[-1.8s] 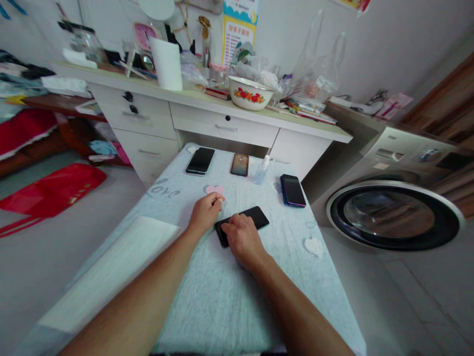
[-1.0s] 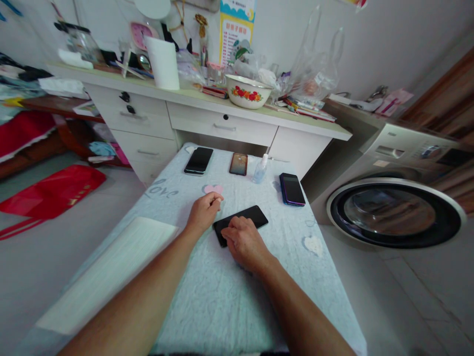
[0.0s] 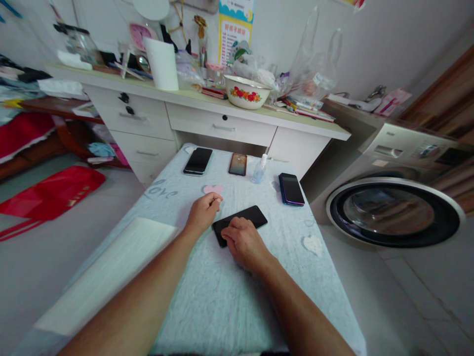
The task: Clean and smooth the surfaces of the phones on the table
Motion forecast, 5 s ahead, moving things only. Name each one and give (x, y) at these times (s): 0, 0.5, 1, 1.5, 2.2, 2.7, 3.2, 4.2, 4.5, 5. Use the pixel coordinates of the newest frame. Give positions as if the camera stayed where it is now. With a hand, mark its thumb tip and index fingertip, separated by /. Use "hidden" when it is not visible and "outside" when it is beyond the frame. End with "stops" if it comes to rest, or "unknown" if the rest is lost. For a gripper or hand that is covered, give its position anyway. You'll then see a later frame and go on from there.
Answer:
left hand: (219, 200)/(222, 202) (219, 200)/(222, 202) (219, 201)/(222, 203) (220, 201)/(223, 203) (219, 201)/(223, 203) (219, 201)/(223, 203) (219, 201)/(222, 202) (219, 201)/(223, 203) (219, 201)/(223, 203) (221, 211)/(222, 212)
right hand: (225, 236)/(223, 241) (225, 236)/(223, 241) (226, 236)/(223, 240) (226, 236)/(223, 240) (236, 229)/(232, 232) (239, 228)/(235, 231) (234, 231)/(233, 234) (244, 226)/(239, 228) (247, 223)/(243, 225) (234, 233)/(229, 233)

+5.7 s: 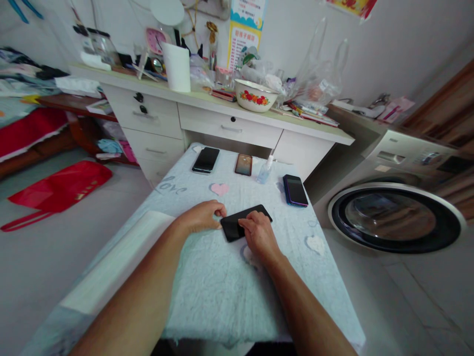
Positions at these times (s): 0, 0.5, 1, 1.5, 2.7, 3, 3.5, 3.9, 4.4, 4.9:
left hand: (218, 226)/(225, 220) (217, 224)/(224, 217) (221, 220)/(225, 215) (224, 212)/(229, 212) (222, 209)/(229, 212) stops
right hand: (245, 225)/(238, 224) (243, 226)/(236, 225) (237, 232)/(229, 233) (234, 225)/(227, 226) (233, 216)/(226, 216) (236, 215)/(230, 216) (232, 216)/(226, 216) (239, 215)/(233, 216) (234, 217)/(227, 215) (243, 214)/(238, 216)

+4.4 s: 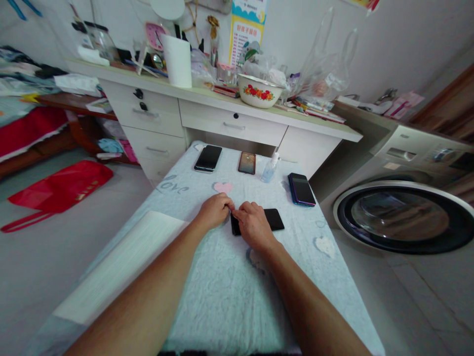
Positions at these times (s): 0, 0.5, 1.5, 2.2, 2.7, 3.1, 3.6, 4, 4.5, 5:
right hand: (239, 217)/(232, 216) (248, 214)/(243, 216) (269, 213)/(265, 215) (254, 217)/(247, 216) (255, 216)/(248, 215) (265, 211)/(261, 214) (275, 209)/(270, 211) (278, 210)/(273, 212) (266, 213)/(261, 214) (269, 211)/(265, 213)

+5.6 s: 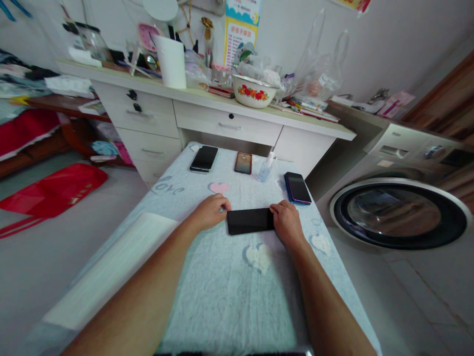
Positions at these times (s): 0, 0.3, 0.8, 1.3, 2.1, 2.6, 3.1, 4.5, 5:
right hand: (274, 209)/(270, 211) (275, 209)/(269, 211) (275, 210)/(270, 212) (275, 210)/(270, 212) (275, 209)/(270, 211) (275, 211)/(272, 215) (277, 214)/(271, 214) (284, 226)/(277, 226) (281, 222)/(275, 221)

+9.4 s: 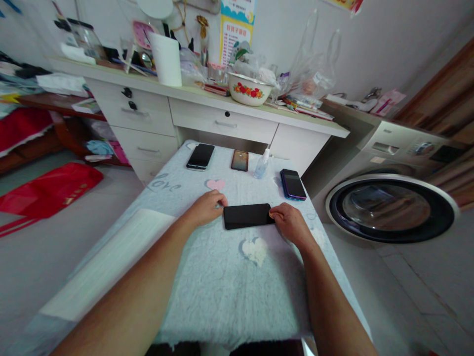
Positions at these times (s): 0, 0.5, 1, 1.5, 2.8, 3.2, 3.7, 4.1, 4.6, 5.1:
right hand: (275, 214)/(268, 215) (275, 215)/(268, 216) (271, 216)/(265, 218) (274, 213)/(267, 214) (266, 209)/(262, 212) (264, 212)/(258, 214) (266, 209)/(260, 210) (262, 212)/(255, 214) (257, 214)/(250, 217) (258, 212)/(251, 214)

